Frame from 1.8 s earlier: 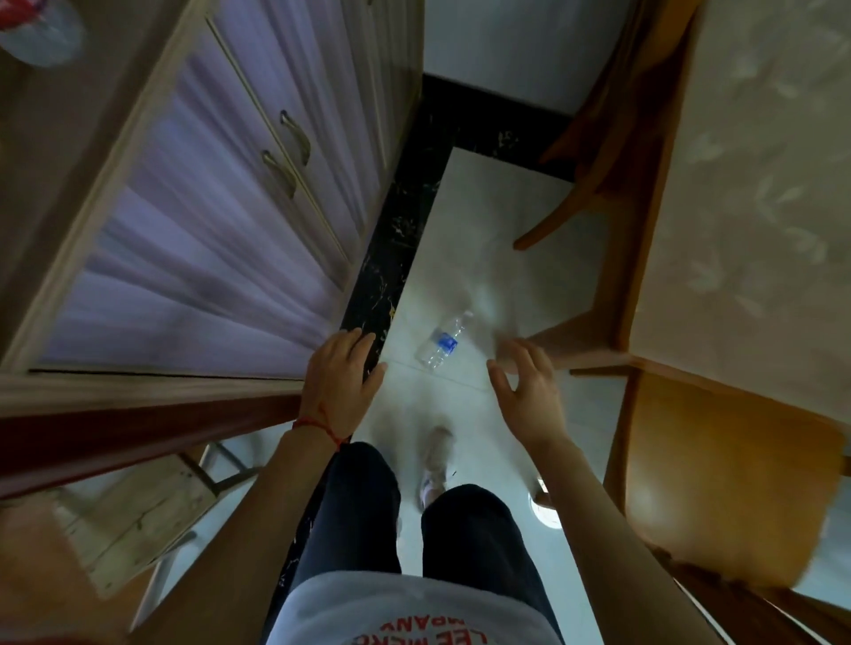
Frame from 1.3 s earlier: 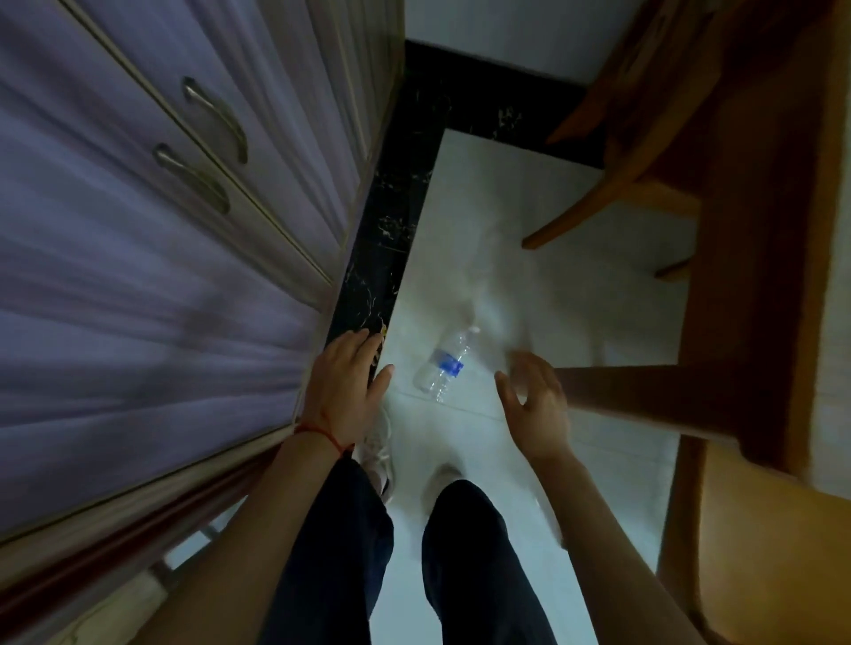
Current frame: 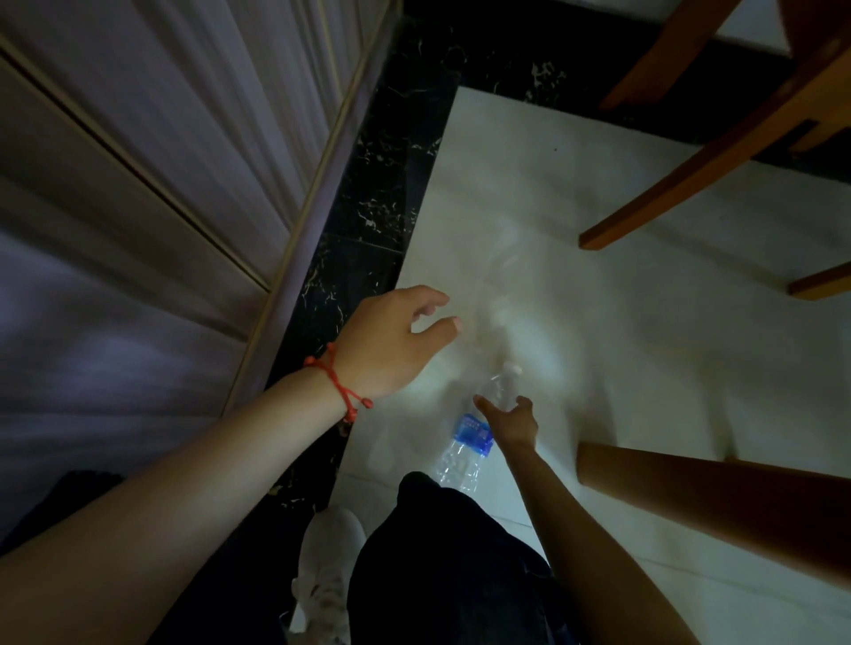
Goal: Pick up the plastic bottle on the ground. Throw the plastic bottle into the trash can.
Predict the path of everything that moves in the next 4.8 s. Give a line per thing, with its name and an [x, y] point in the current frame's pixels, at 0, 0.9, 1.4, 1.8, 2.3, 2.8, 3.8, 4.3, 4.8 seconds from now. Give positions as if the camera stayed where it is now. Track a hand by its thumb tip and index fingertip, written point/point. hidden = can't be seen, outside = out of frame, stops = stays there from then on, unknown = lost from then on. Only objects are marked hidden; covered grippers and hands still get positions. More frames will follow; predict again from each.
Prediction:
clear plastic bottle with blue label: [473, 432] [584, 440] hidden hidden hidden hidden hidden hidden hidden
left hand: [458, 314]/[451, 286] [434, 418]/[398, 340] unknown
right hand: [475, 395]/[512, 398] [548, 394]/[628, 335] unknown

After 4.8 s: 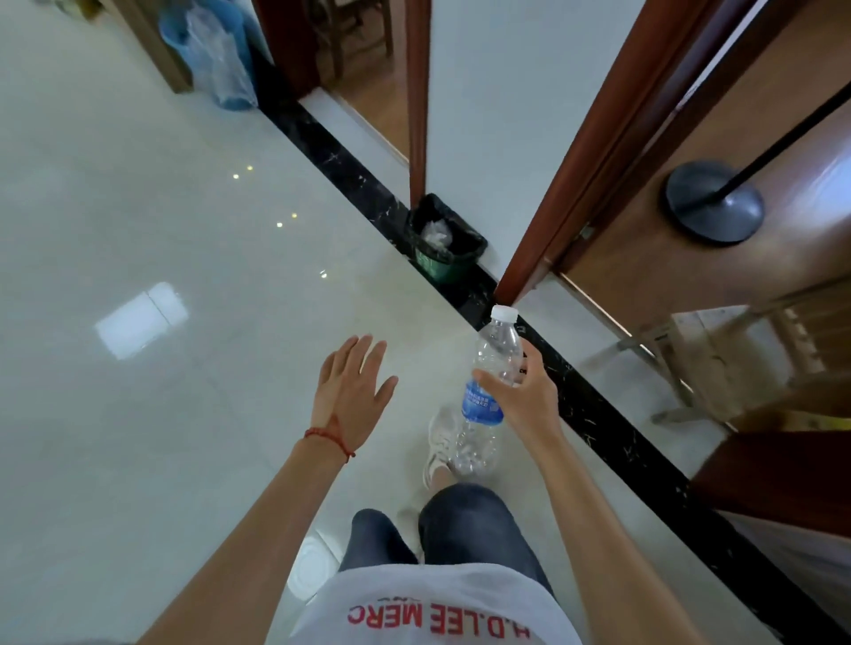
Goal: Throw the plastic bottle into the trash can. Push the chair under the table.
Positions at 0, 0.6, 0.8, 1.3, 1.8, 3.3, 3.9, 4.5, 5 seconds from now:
clear plastic bottle with blue label: [488, 392] [466, 256] [461, 239] [438, 221] [447, 234] [438, 227] stops
left hand: [389, 376]/[377, 342] [374, 216]/[360, 194] [374, 191]/[365, 170] [365, 159]/[366, 143] [392, 186]/[393, 172] [394, 201]/[395, 190] [378, 186]/[386, 173] [404, 201]/[424, 185] [412, 274]/[445, 262]
right hand: [471, 371]/[507, 338] [449, 211]/[476, 193] [442, 191]/[471, 176] [421, 171]/[453, 163] [430, 198]/[455, 185] [427, 205]/[442, 203] [426, 208]/[451, 209] [436, 250]/[468, 257] [427, 347]/[466, 366]

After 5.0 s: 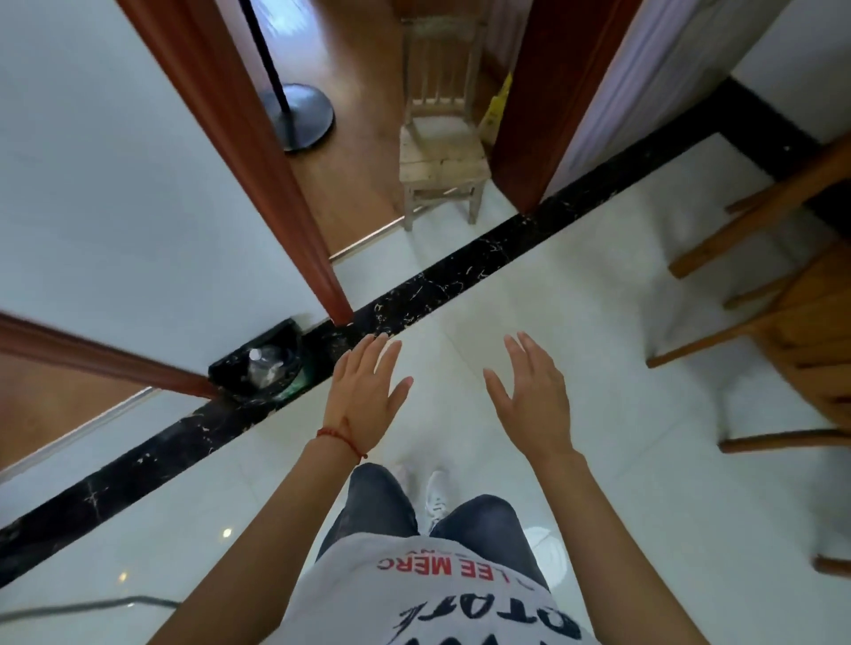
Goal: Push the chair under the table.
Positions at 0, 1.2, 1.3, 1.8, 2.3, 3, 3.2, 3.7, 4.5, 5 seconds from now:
wooden dining chair: [811, 346] [811, 346] [811, 346] [811, 346] [811, 346] outside outside outside outside outside
left hand: [408, 374]/[395, 339] [765, 475]/[778, 432] [810, 485]/[822, 440] outside outside outside outside outside outside outside
right hand: [489, 370]/[508, 338] outside outside outside outside outside outside outside outside outside

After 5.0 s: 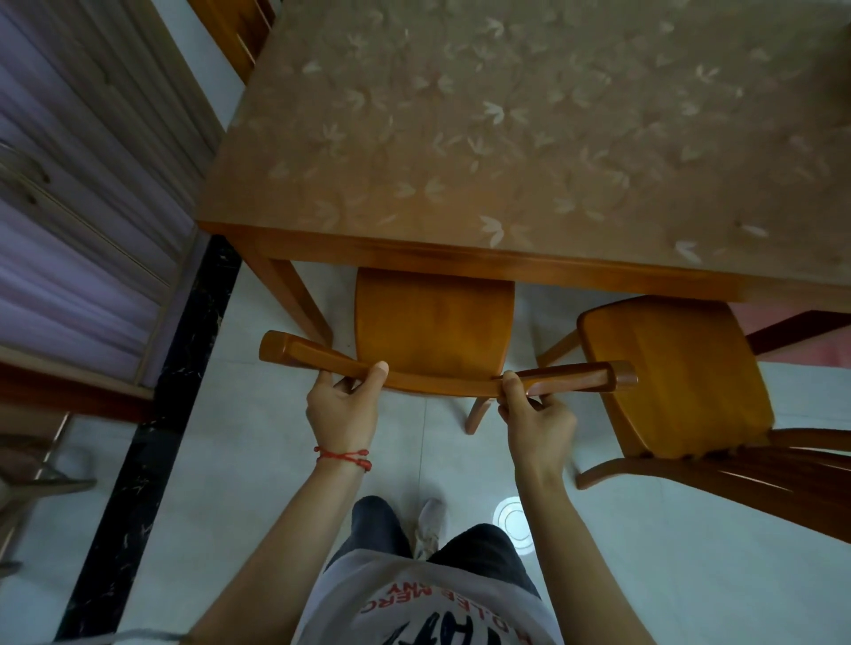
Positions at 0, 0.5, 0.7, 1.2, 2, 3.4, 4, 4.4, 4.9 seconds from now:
wooden dining chair: [432, 352] [430, 332] [429, 322] [432, 315] [435, 313] [433, 309] [431, 304] stops
left hand: [380, 359]/[360, 358] [379, 292]/[363, 296] [378, 267]/[363, 272] [385, 239]/[372, 244] [389, 245]/[376, 250] [384, 248]/[373, 259] [380, 250]/[357, 249] [375, 295]/[348, 271] [412, 374]/[381, 334]
right hand: [508, 370]/[506, 389] [499, 304]/[494, 325] [493, 280]/[488, 300] [496, 251]/[491, 272] [503, 255]/[496, 276] [497, 262]/[490, 281] [499, 264]/[491, 283] [481, 317]/[507, 302] [523, 382]/[548, 347]

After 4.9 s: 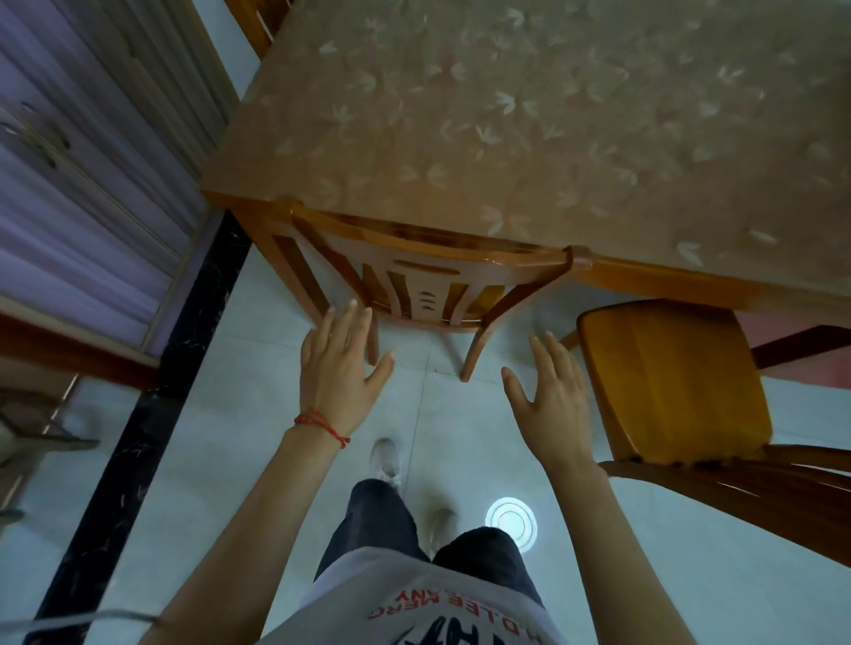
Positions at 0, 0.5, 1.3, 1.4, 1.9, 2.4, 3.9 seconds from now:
left hand: [391, 352]/[364, 311] [449, 443]/[422, 388] outside/[668, 575] outside/[716, 630] outside outside outside
right hand: [501, 368]/[531, 337] [561, 469]/[593, 430] outside outside outside outside outside

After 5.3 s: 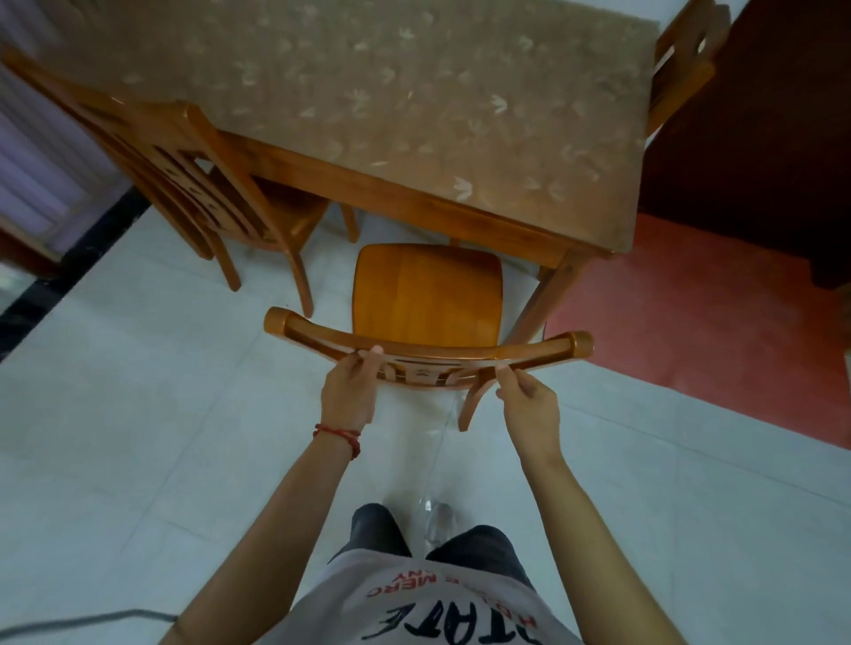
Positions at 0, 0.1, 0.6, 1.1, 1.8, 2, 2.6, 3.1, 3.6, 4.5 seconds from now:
wooden dining chair: [427, 332] [428, 334] [427, 334] [425, 326] [417, 308] [417, 303] [416, 291] [413, 281] stops
left hand: [376, 344]/[384, 367] [378, 337]/[384, 359] [382, 333]/[381, 353] [375, 302]/[376, 324] [347, 246]/[346, 271] [350, 235]/[347, 257] [354, 197]/[349, 215] [344, 168]/[341, 194] [350, 151]/[346, 172] [349, 153]/[345, 165]
right hand: [500, 360]/[485, 380] [498, 350]/[486, 368] [490, 342]/[482, 357] [480, 314]/[472, 334] [441, 265]/[430, 285] [439, 252]/[430, 269] [438, 214]/[427, 238] [420, 193]/[410, 208] [423, 177]/[411, 193] [418, 178]/[411, 207]

